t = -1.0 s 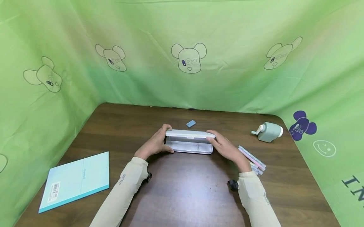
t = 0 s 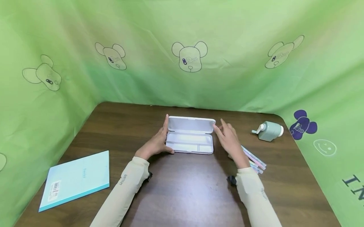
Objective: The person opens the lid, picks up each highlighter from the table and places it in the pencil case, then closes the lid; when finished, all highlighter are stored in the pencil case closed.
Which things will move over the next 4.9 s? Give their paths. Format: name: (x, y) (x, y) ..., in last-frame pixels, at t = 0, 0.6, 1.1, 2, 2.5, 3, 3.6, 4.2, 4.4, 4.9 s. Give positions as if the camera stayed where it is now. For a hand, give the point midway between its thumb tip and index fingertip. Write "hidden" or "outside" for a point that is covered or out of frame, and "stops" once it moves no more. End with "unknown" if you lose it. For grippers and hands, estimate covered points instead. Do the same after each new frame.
pale green highlighter: (254, 157) (254, 157) (251, 154) (217, 141) (186, 137) (181, 136) stops
right hand: (222, 122) (270, 159) (266, 162) (231, 144) (199, 139) (195, 139) (203, 140) (244, 150) (258, 156) (265, 163)

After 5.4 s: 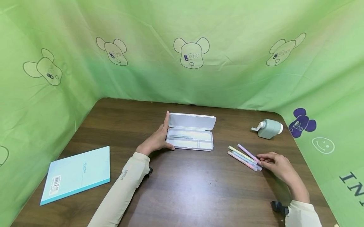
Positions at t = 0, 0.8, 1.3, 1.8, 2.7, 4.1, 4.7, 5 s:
purple highlighter: (250, 154) (247, 147) (223, 139) (195, 132) (183, 131) stops
right hand: (263, 161) (259, 154) (234, 142) (207, 135) (195, 131) (259, 159) stops

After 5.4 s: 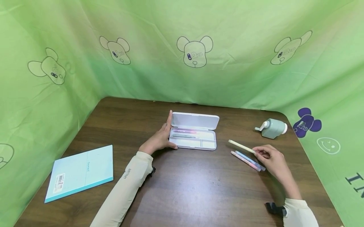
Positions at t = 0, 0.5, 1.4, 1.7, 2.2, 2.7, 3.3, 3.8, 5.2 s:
yellow highlighter: (243, 147) (219, 138) (188, 133) stops
blue highlighter: (250, 160) (250, 160) (250, 160) (250, 160) (250, 160) (250, 160) (250, 160) (250, 160) (240, 146)
right hand: (258, 153) (235, 142) (203, 136) (201, 136) (202, 133) (220, 137) (259, 158) (267, 167) (256, 153)

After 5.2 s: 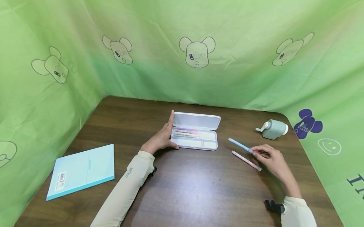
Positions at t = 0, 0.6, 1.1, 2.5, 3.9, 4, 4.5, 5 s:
blue highlighter: (242, 146) (204, 136) (189, 134) (186, 134) (186, 134) (186, 134) (186, 134) hidden
pink highlighter: (246, 161) (246, 161) (246, 161) (246, 161) (244, 155) (240, 151) (209, 137) (188, 132)
right hand: (257, 153) (220, 140) (204, 136) (242, 151) (257, 163) (253, 159) (224, 142) (203, 136)

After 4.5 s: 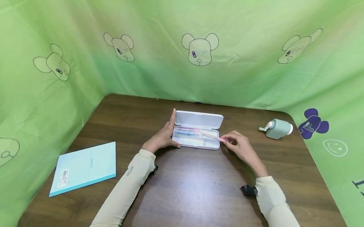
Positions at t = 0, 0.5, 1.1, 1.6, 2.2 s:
pink highlighter: (212, 136) (190, 131) stops
right hand: (226, 142) (205, 135) (207, 132) (227, 124) (222, 130)

